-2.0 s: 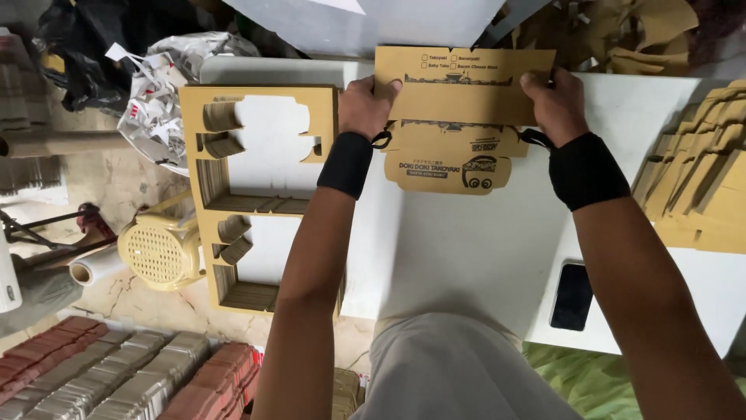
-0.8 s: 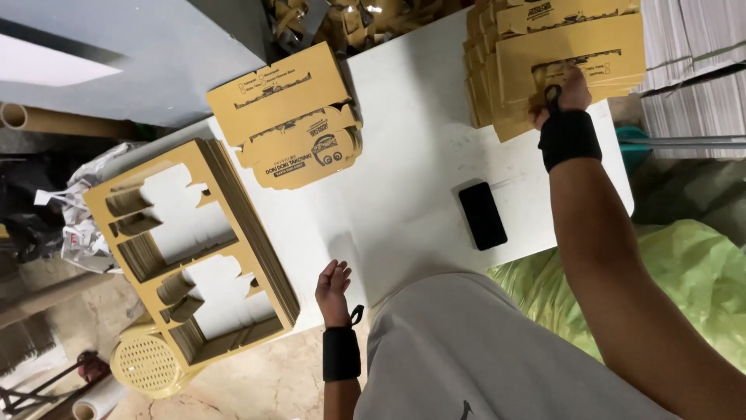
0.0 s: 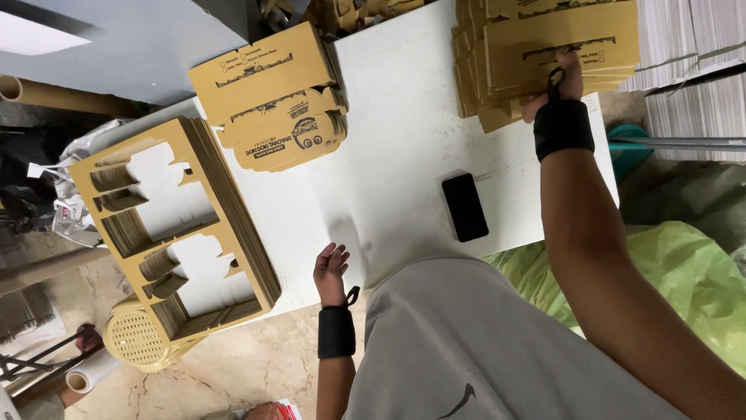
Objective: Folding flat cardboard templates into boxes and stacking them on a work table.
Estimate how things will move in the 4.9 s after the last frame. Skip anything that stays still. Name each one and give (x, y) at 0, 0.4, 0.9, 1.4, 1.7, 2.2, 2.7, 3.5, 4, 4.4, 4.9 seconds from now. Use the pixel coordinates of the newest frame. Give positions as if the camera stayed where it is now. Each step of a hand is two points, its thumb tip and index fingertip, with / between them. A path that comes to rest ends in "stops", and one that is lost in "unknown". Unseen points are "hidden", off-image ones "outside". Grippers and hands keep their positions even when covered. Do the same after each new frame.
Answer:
bundle of flat printed cardboard templates: (559, 37) (560, 38) (559, 45) (546, 77) (495, 136) (377, 213) (360, 257) (378, 251) (378, 252) (376, 252) (382, 243)
left hand: (338, 252)/(334, 245) (335, 253)/(333, 247) (344, 255)/(340, 249) (365, 254)/(362, 247) (369, 227)/(365, 220) (375, 245)/(358, 221) (356, 279)/(319, 259) (350, 273)/(325, 257) (348, 281)/(317, 263) (345, 276)/(319, 261) (349, 270)/(301, 255)
right hand: (553, 54)/(540, 64) (556, 59)/(546, 51) (571, 67)/(552, 60) (567, 110)/(554, 90) (523, 151)/(525, 134) (402, 230)/(403, 193) (375, 266)/(373, 247) (420, 242)/(422, 202) (430, 235)/(418, 218) (421, 243)/(419, 219) (417, 241)/(436, 202)

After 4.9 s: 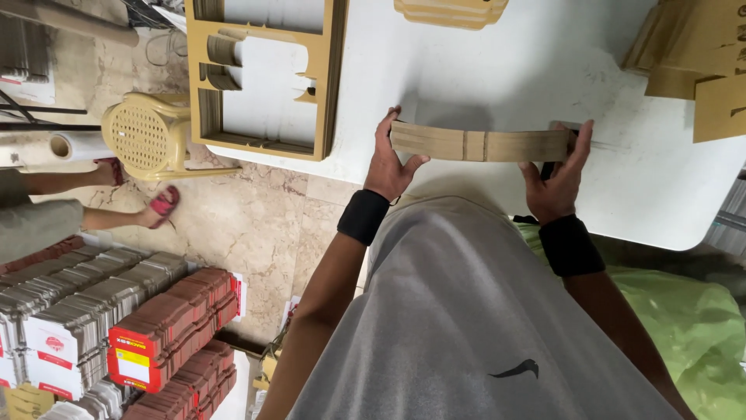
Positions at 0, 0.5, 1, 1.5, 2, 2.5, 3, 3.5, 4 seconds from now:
bundle of flat printed cardboard templates: (480, 145) (477, 117) outside outside outside stops
bundle of flat printed cardboard templates: (713, 70) (713, 70) (713, 70) (713, 70) (713, 70) (745, 59) (734, 48) outside outside
left hand: (429, 155)/(394, 112) (426, 124)/(389, 82) outside outside outside (360, 124)/(345, 112) (386, 161)/(374, 146) (411, 194)/(405, 177) (419, 196)/(412, 180)
right hand: (519, 160)/(576, 124) (524, 124)/(558, 95) outside outside (652, 98)/(680, 98) (708, 99)/(716, 111) (658, 93)/(676, 80) (733, 51)/(707, 70) (742, 48)/(732, 45)

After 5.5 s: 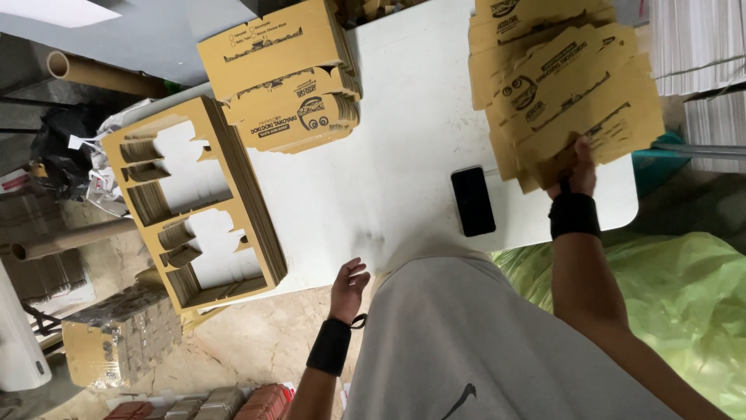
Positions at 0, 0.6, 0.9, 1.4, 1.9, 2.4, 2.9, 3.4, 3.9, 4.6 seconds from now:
bundle of flat printed cardboard templates: (574, 103) (462, 150) (396, 221) (382, 243) (390, 228) (395, 226) (404, 223) (395, 232) (398, 227) (408, 231)
left hand: (366, 274)/(358, 260) (362, 252)/(342, 232) (359, 261)/(306, 255) (362, 264)/(338, 251) (362, 267)/(340, 249) (396, 254)/(376, 225) (380, 234)/(378, 227) (366, 214)/(364, 187) (368, 217)/(361, 212) (403, 265)/(379, 221)
right hand: (584, 130)/(571, 128) (487, 181)/(499, 154) (400, 227)/(391, 220) (409, 237)/(379, 212) (428, 227)/(417, 190) (421, 237)/(416, 202) (407, 246)/(410, 225) (441, 262)/(437, 265) (437, 262)/(437, 261) (427, 246)/(419, 238)

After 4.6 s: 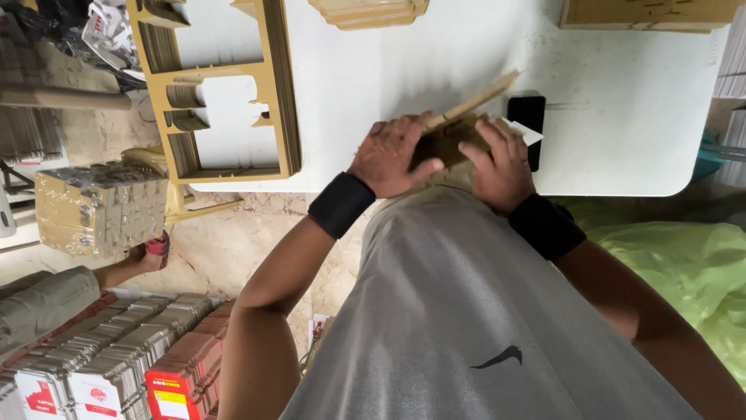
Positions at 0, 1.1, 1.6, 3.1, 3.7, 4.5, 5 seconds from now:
bundle of flat printed cardboard templates: (452, 134) (427, 129) (431, 130) outside stops
bundle of flat printed cardboard templates: (647, 13) (647, 13) (647, 13) (647, 13) outside outside (540, 16)
left hand: (441, 165)/(429, 110) (377, 152)/(366, 120) (379, 150)/(343, 124) outside outside outside outside/(495, 5)
right hand: (468, 155)/(464, 143) (480, 124)/(489, 86) (484, 120)/(506, 83) outside outside (647, 7)/(660, 16) (598, 22)/(613, 28)

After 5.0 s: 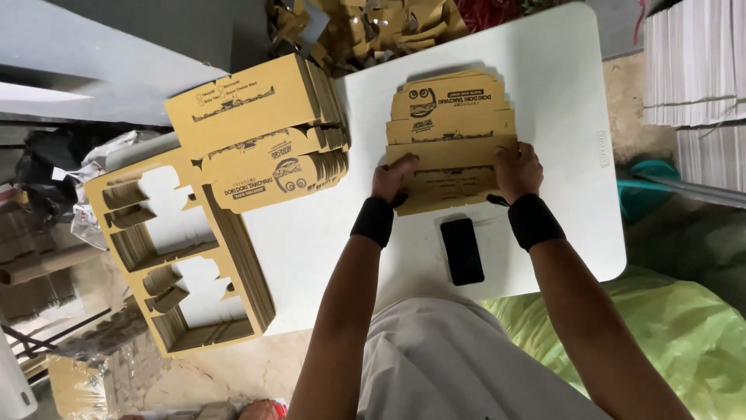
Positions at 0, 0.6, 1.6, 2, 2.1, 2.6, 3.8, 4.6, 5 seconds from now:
bundle of flat printed cardboard templates: (452, 140) (465, 136) (479, 123) (480, 121) (480, 121) (480, 120) (471, 130) (480, 122) (476, 151)
left hand: (431, 154)/(405, 155) (430, 149)/(397, 157) (421, 151)/(398, 152) (422, 149)/(395, 158) (422, 149)/(399, 158) (421, 148)/(395, 158) (443, 146)/(415, 151) (433, 152)/(409, 122) (426, 156)/(393, 109)
right hand: (497, 150)/(515, 145) (510, 146)/(525, 146) (522, 141)/(529, 142) (521, 141)/(528, 143) (521, 140)/(528, 142) (517, 140)/(528, 142) (508, 141)/(524, 140) (512, 144)/(535, 106) (540, 133)/(536, 118)

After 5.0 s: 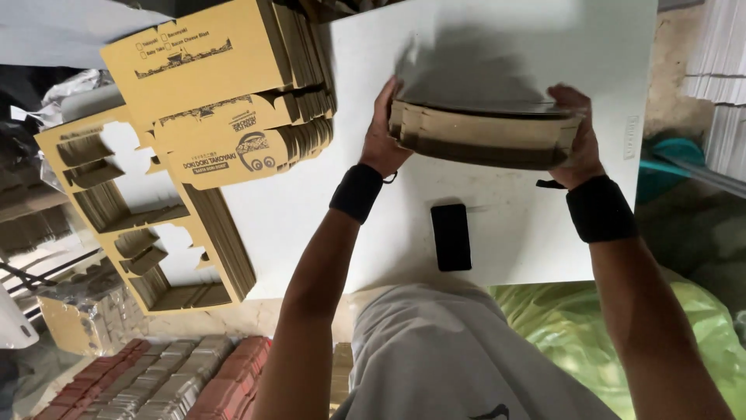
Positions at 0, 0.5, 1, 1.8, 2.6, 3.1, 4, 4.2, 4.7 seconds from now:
bundle of flat printed cardboard templates: (484, 132) (486, 134) (489, 113) (502, 121) (501, 124) (510, 134) (503, 124) (502, 129) (509, 126)
left hand: (424, 140)/(389, 81) (431, 135)/(394, 85) (431, 147)/(401, 80) (467, 136)/(477, 90) (474, 102)/(464, 98) (476, 101)/(466, 93) (459, 118)/(490, 61) (462, 109)/(492, 56) (464, 172)/(489, 88)
right hand: (560, 129)/(560, 106) (548, 145)/(586, 99) (521, 144)/(574, 94) (518, 146)/(527, 143) (513, 188)/(490, 186) (543, 224)/(508, 225) (515, 200)/(502, 200) (530, 233)/(507, 229) (498, 147)/(580, 103)

